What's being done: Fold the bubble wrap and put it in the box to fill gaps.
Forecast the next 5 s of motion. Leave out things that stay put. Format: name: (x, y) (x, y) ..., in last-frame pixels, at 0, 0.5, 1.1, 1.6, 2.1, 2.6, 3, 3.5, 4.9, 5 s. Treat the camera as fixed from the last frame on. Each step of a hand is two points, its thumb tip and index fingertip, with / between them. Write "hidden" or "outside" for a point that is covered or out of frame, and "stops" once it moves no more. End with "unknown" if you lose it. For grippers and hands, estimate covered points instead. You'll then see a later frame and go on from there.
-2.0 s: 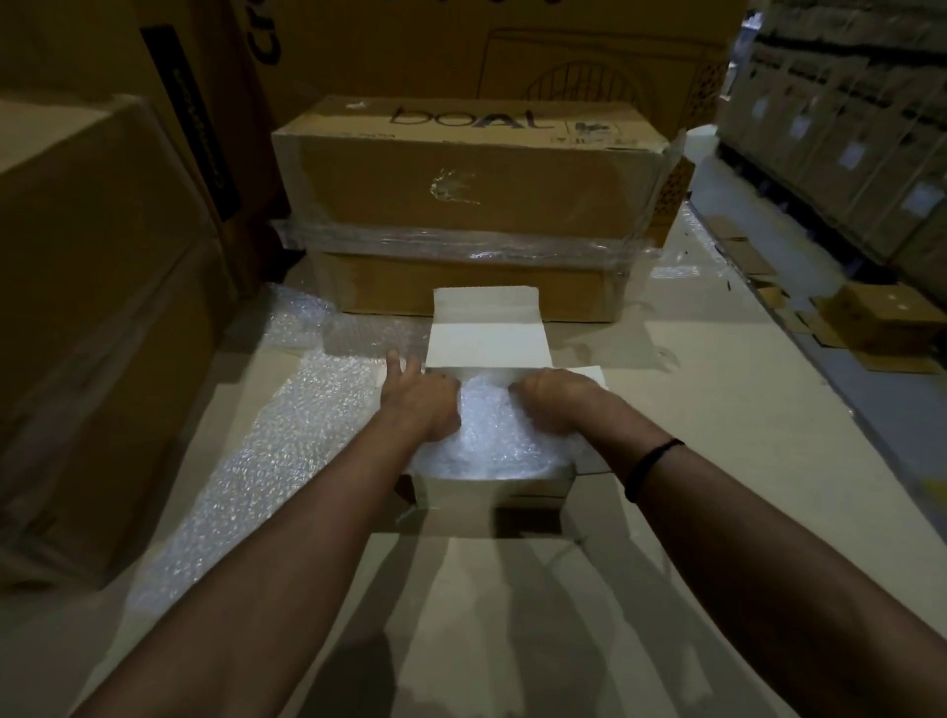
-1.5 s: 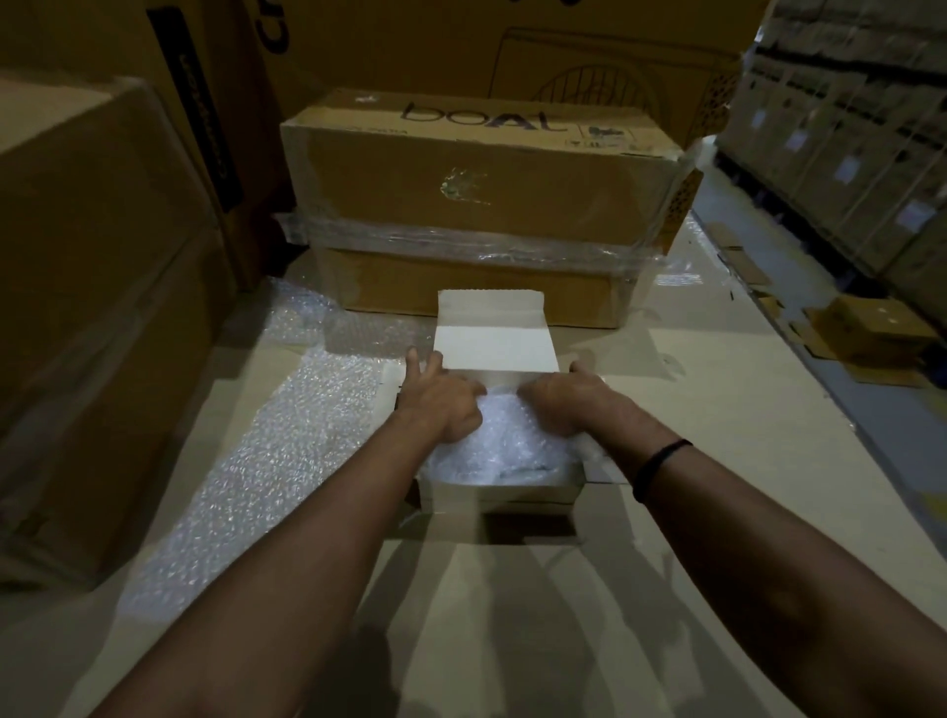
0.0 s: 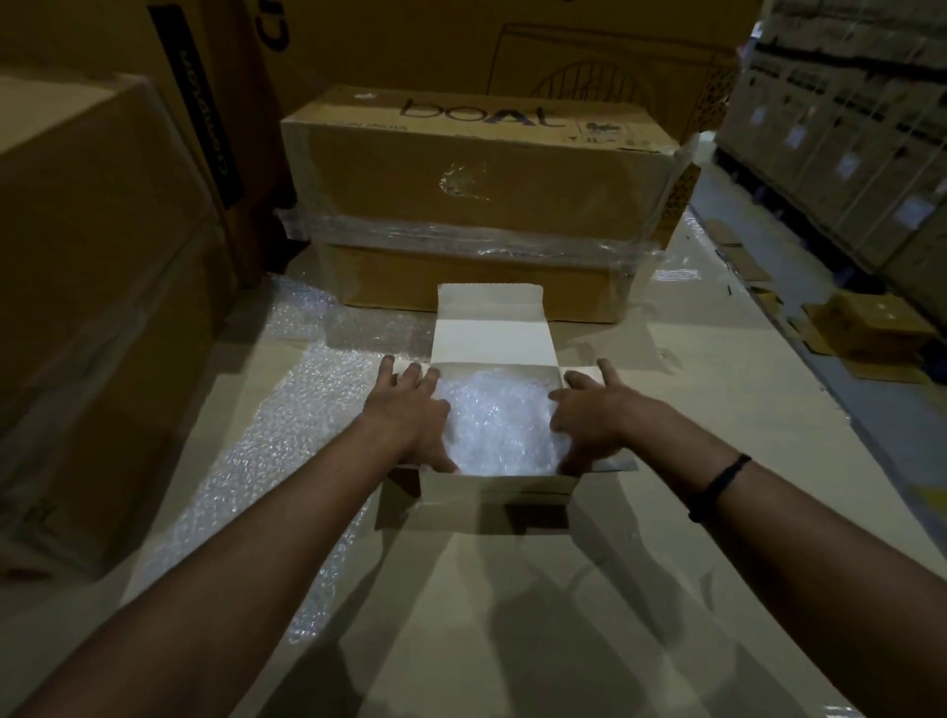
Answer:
long bubble wrap sheet: (277, 466) (277, 466) (277, 466) (277, 466) (277, 466) (277, 466) (277, 466) (277, 466) (277, 466) (291, 495)
left hand: (457, 465)/(443, 408) (492, 453)/(455, 394) (485, 463)/(480, 374) (485, 467)/(485, 379) (439, 446)/(430, 424) (457, 464)/(436, 435) (460, 452)/(476, 440) (443, 453)/(451, 427) (208, 556)/(167, 537) (198, 551)/(183, 531)
right hand: (559, 469)/(557, 432) (537, 453)/(534, 407) (529, 466)/(507, 375) (521, 461)/(506, 376) (555, 470)/(550, 409) (557, 462)/(556, 424) (541, 469)/(490, 428) (557, 450)/(517, 394) (371, 605)/(373, 568) (321, 625)/(343, 544)

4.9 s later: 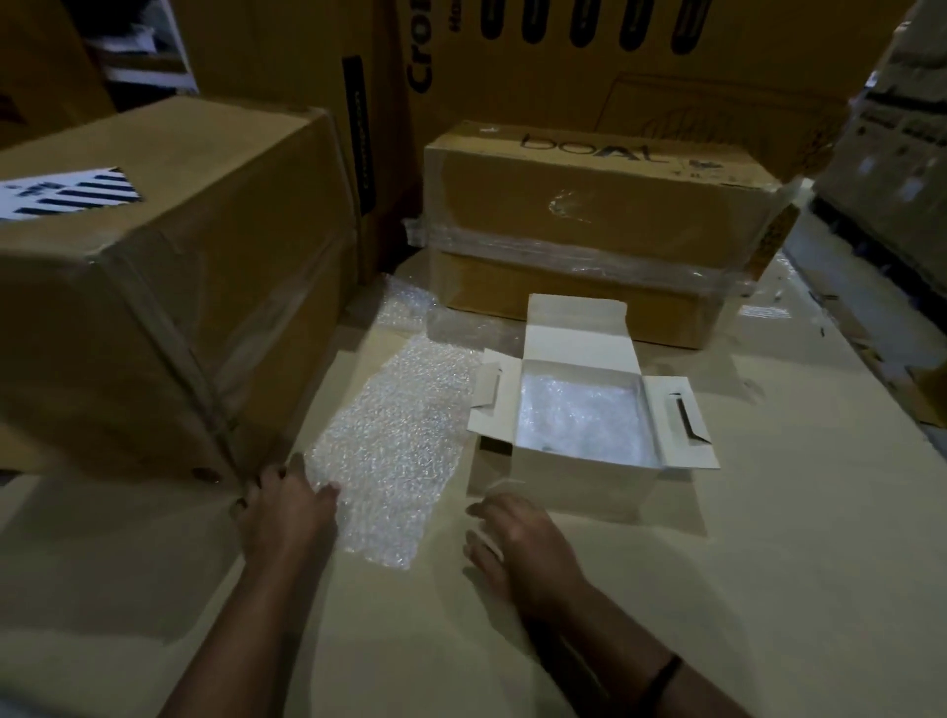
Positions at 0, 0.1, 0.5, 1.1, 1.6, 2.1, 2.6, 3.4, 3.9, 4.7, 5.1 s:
long bubble wrap sheet: (402, 441) (406, 447) (409, 441) (495, 490) (564, 563) (553, 665) (442, 603) (557, 607) (550, 624) (532, 600) (534, 598)
left hand: (330, 490)/(300, 469) (325, 483)/(313, 466) (327, 489)/(339, 478) (385, 484)/(387, 491) (420, 501)/(432, 513) (423, 603)/(437, 633) (349, 637)/(348, 657) (485, 534)/(473, 494) (513, 601)/(501, 538) (464, 583)/(426, 556) (466, 559)/(469, 535)
right hand: (466, 548)/(467, 521) (426, 553)/(443, 497) (428, 541)/(421, 531) (581, 445)/(567, 462) (644, 547)/(628, 542) (644, 624)/(655, 639) (471, 533)/(478, 529) (635, 590)/(649, 605) (632, 631)/(649, 614) (589, 616)/(620, 558) (547, 540)/(593, 457)

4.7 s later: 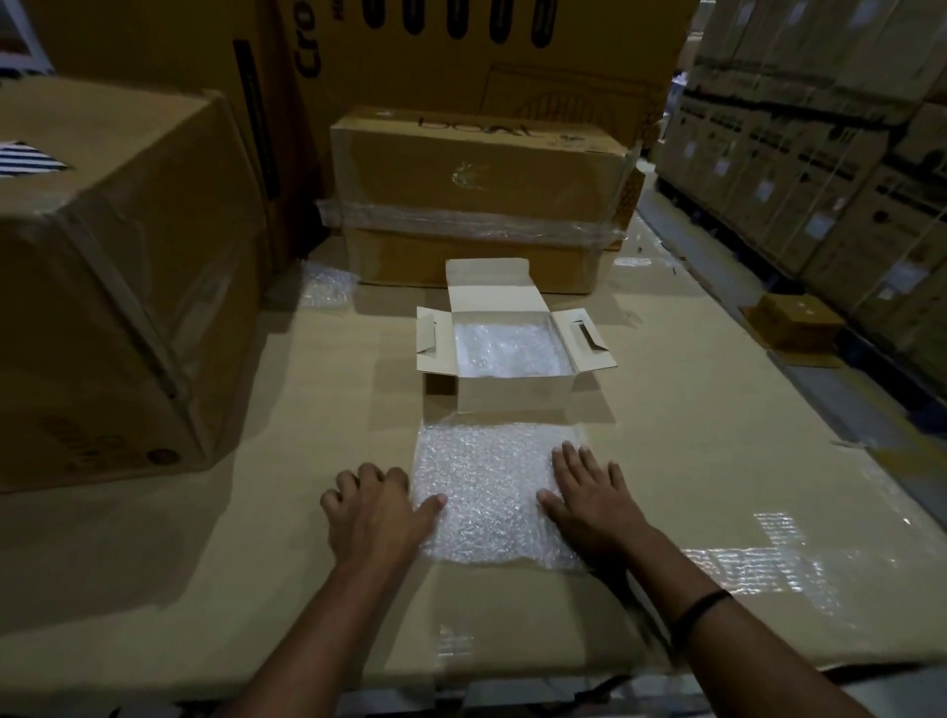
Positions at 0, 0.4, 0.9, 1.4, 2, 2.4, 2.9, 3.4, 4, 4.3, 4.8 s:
long bubble wrap sheet: (496, 493) (499, 478) (464, 426) (495, 362) (517, 364) (530, 351) (515, 349) (511, 360) (516, 395) stops
left hand: (439, 489)/(400, 481) (440, 460)/(440, 437) (390, 356)/(406, 381) (443, 321)/(439, 313) (458, 295)/(456, 291) (469, 300)/(466, 292) (459, 284)/(451, 292) (462, 306)/(458, 313) (462, 332)/(454, 318) (460, 344)/(478, 333) (468, 338)/(480, 328)
right hand: (542, 491)/(557, 447) (503, 427)/(526, 363) (501, 354)/(501, 352) (550, 345)/(544, 309) (563, 324)/(560, 306) (582, 300)/(581, 292) (561, 299)/(564, 282) (548, 317)/(556, 312) (553, 342)/(554, 312) (559, 335)/(547, 341) (557, 335)/(539, 332)

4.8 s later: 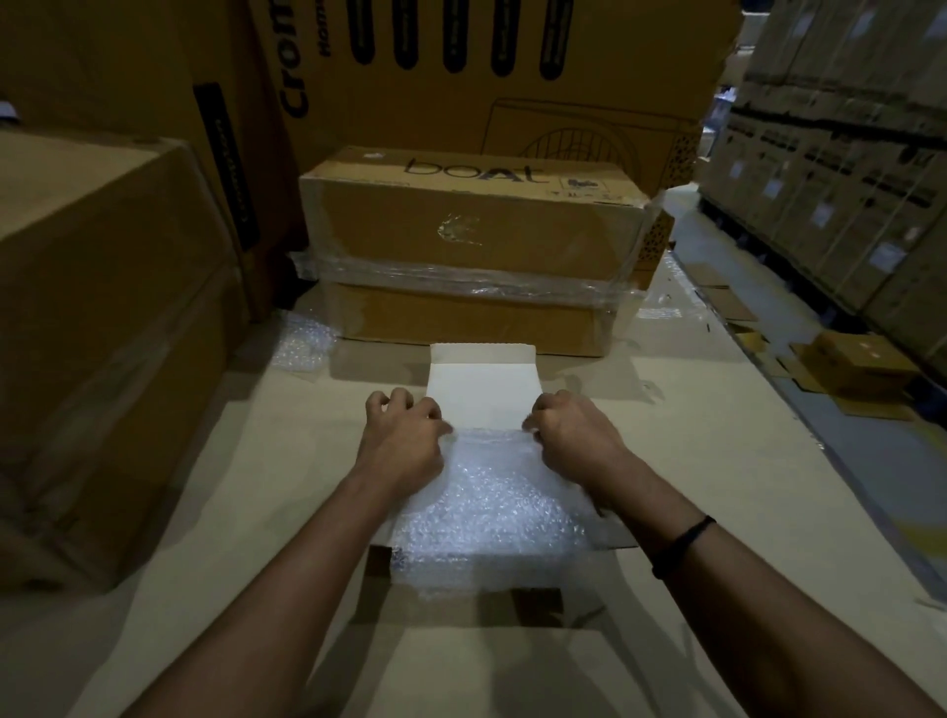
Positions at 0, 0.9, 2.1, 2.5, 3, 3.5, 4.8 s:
left hand: (433, 436)/(452, 419) (431, 443)/(434, 438) (416, 446)/(439, 434) (430, 449)/(449, 436) (417, 471)/(419, 474) (424, 489)/(421, 479) (445, 526)/(449, 494)
right hand: (545, 434)/(526, 425) (525, 431)/(512, 435) (493, 386)/(526, 404) (493, 381)/(521, 434) (567, 450)/(546, 456) (558, 459)/(552, 471) (560, 537)/(534, 494)

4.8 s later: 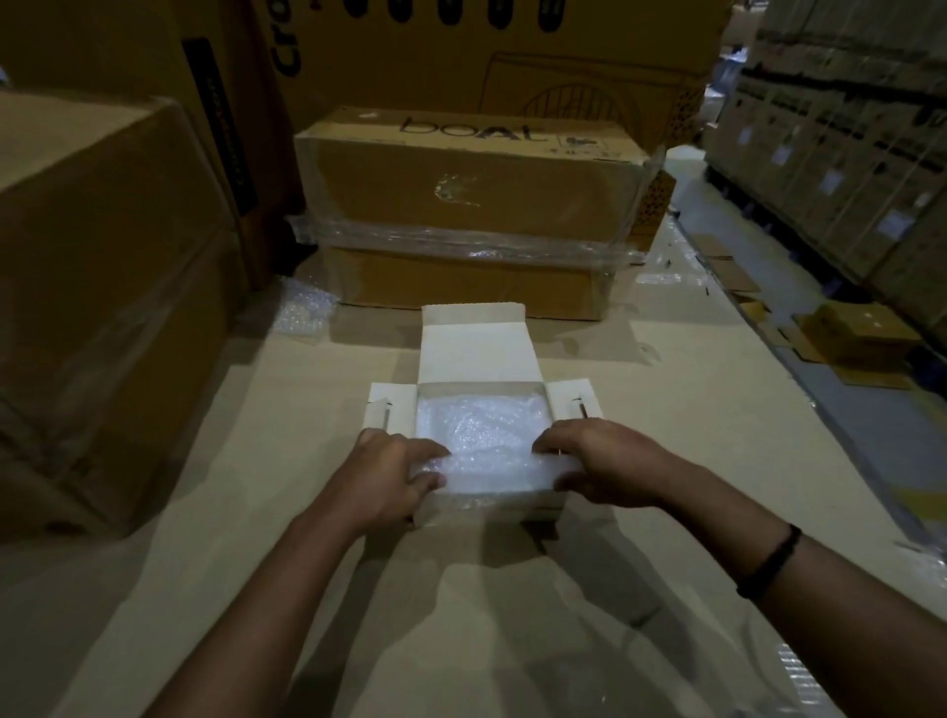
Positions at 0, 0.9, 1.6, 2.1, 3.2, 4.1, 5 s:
left hand: (444, 473)/(447, 445) (449, 474)/(465, 473) (458, 491)/(477, 480) (449, 499)/(456, 491) (429, 471)/(434, 469) (425, 458)/(420, 447) (445, 480)/(430, 410)
right hand: (554, 483)/(529, 444) (553, 474)/(546, 487) (573, 476)/(524, 490) (502, 483)/(502, 497) (534, 449)/(568, 491) (538, 477)/(546, 434) (538, 481)/(557, 454)

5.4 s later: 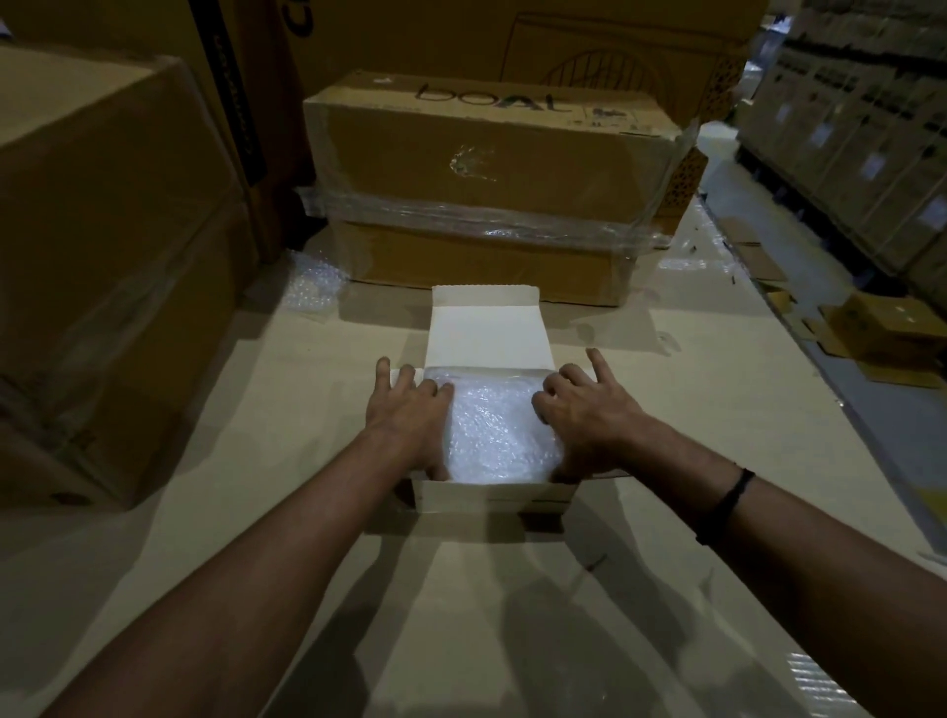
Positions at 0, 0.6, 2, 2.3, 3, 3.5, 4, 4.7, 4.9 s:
left hand: (449, 474)/(450, 374) (447, 472)/(449, 387) (452, 468)/(448, 378) (452, 468)/(448, 378) (450, 468)/(446, 379) (453, 467)/(446, 378) (444, 447)/(460, 426) (479, 467)/(442, 461) (472, 463)/(444, 458)
right hand: (545, 470)/(537, 404) (537, 466)/(517, 381) (505, 468)/(485, 434) (497, 463)/(480, 432) (554, 457)/(573, 466) (551, 476)/(549, 422) (517, 470)/(493, 439) (492, 473)/(492, 432) (491, 474)/(491, 432)

